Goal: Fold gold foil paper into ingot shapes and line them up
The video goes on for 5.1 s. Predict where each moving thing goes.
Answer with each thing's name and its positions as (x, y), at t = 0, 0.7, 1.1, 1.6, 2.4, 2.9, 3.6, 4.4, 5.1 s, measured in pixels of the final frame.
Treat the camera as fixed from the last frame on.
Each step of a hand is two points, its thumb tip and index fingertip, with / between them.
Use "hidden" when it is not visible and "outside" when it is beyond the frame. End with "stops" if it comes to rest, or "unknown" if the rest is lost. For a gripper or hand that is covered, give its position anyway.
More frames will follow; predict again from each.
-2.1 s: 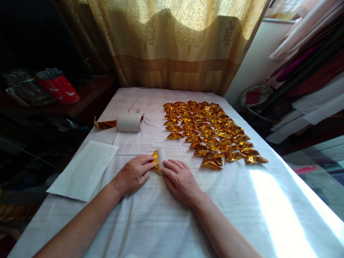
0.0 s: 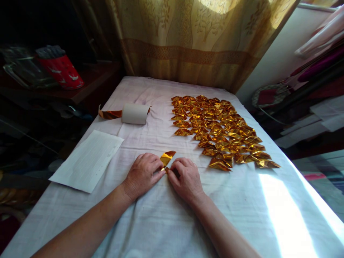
left hand: (163, 171)/(161, 170) (163, 170)/(162, 170) (158, 166)/(159, 165) (156, 161)/(159, 161) (153, 161)/(157, 161) (151, 161)/(156, 163) (158, 165)/(157, 165) (167, 167)/(161, 161) (166, 177)/(172, 168)
right hand: (170, 169)/(171, 172) (174, 169)/(171, 171) (189, 167)/(182, 161) (181, 168)/(176, 161) (184, 168)/(174, 158) (179, 167)/(169, 163) (174, 165)/(171, 165) (173, 163)/(173, 161) (174, 162)/(174, 162)

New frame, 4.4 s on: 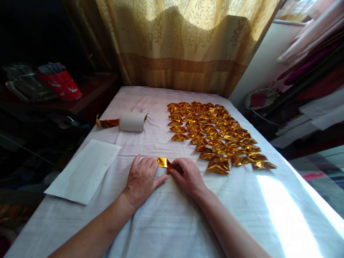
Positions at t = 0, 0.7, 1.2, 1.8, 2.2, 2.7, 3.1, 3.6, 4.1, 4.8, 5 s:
left hand: (166, 173)/(159, 167) (165, 183)/(170, 174) (167, 186)/(171, 175) (168, 185)/(172, 176) (161, 178)/(166, 174) (149, 172)/(151, 172) (153, 171)/(156, 169) (153, 168)/(155, 168) (154, 163)/(154, 164) (154, 163)/(157, 162) (154, 164)/(156, 163)
right hand: (172, 169)/(171, 167) (172, 168)/(172, 168) (172, 169)/(172, 167) (175, 166)/(171, 167) (172, 168)/(168, 168) (169, 174)/(167, 168) (167, 173)/(166, 169) (169, 169)/(167, 169) (171, 163)/(172, 168) (167, 165)/(164, 155) (157, 174)/(157, 159)

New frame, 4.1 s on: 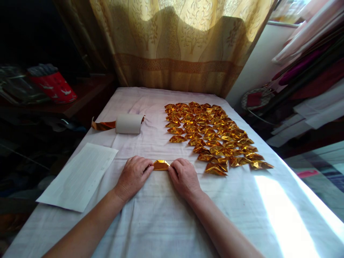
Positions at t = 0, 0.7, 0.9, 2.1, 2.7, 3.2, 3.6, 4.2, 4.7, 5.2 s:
left hand: (152, 166)/(152, 167) (152, 166)/(155, 164) (152, 167)/(154, 165) (150, 181)/(155, 170) (153, 168)/(155, 166) (151, 166)/(152, 164) (150, 165)/(151, 165) (151, 166)/(149, 168) (154, 168)/(152, 171) (154, 167)/(153, 168)
right hand: (169, 166)/(170, 171) (166, 167)/(162, 158) (156, 177)/(155, 161) (164, 178)/(165, 162) (167, 169)/(164, 164) (169, 166)/(166, 165) (171, 164)/(169, 164) (171, 165)/(170, 170) (171, 165)/(170, 171) (173, 166)/(172, 166)

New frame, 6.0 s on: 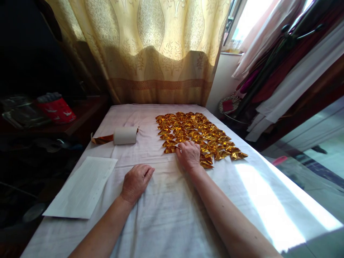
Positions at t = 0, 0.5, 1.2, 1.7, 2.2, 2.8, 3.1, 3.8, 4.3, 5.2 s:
gold foil sheet with white backing: hidden hidden (128, 134) (129, 134) (126, 133) (123, 127) (139, 148) (152, 169) (155, 174) (157, 172)
left hand: (152, 169)/(151, 174) (138, 150)/(138, 149) (129, 139)/(125, 131) (129, 140)/(128, 134) (127, 138)/(128, 134) (119, 127)/(120, 126) (139, 145)/(140, 148) (153, 168)/(154, 163) (154, 183)/(150, 183) (150, 169)/(150, 167)
right hand: (178, 148)/(179, 149) (170, 168)/(169, 171) (170, 168)/(169, 170) (170, 168)/(169, 170) (170, 167)/(169, 170) (169, 167)/(169, 170) (172, 164)/(167, 152) (160, 177)/(155, 176) (168, 174)/(166, 178) (167, 167)/(165, 165)

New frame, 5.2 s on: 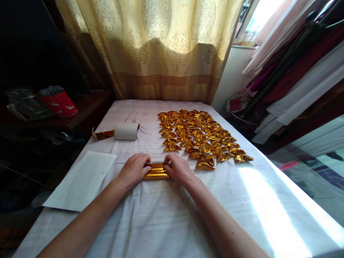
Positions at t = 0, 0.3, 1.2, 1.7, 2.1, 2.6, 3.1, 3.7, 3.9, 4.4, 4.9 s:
left hand: (148, 167)/(149, 165) (149, 170)/(149, 169) (148, 166)/(147, 166) (147, 166)/(149, 166) (148, 168)/(150, 169) (153, 175)/(150, 173) (154, 178)/(151, 173) (154, 181)/(151, 173) (163, 179)/(153, 172) (159, 180)/(152, 171) (142, 182)/(151, 169)
right hand: (166, 166)/(165, 163) (167, 166)/(164, 162) (167, 166)/(165, 167) (167, 165)/(165, 166) (167, 164)/(165, 162) (160, 167)/(161, 169) (158, 178)/(160, 171) (171, 179)/(166, 171) stops

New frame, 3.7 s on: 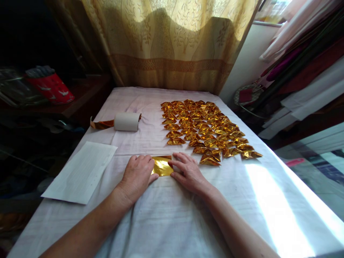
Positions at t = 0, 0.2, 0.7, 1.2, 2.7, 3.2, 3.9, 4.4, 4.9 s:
left hand: (155, 175)/(153, 167) (165, 173)/(155, 166) (161, 174)/(153, 164) (143, 175)/(152, 163) (150, 170)/(146, 172) (150, 168)/(143, 173) (149, 168)/(145, 168) (154, 168)/(151, 168) (161, 167)/(153, 166)
right hand: (173, 173)/(168, 164) (172, 173)/(167, 164) (172, 173)/(167, 164) (173, 173)/(168, 165) (172, 167)/(172, 171) (172, 166)/(174, 170) (171, 166)/(170, 165) (159, 167)/(167, 168) (174, 167)/(172, 167)

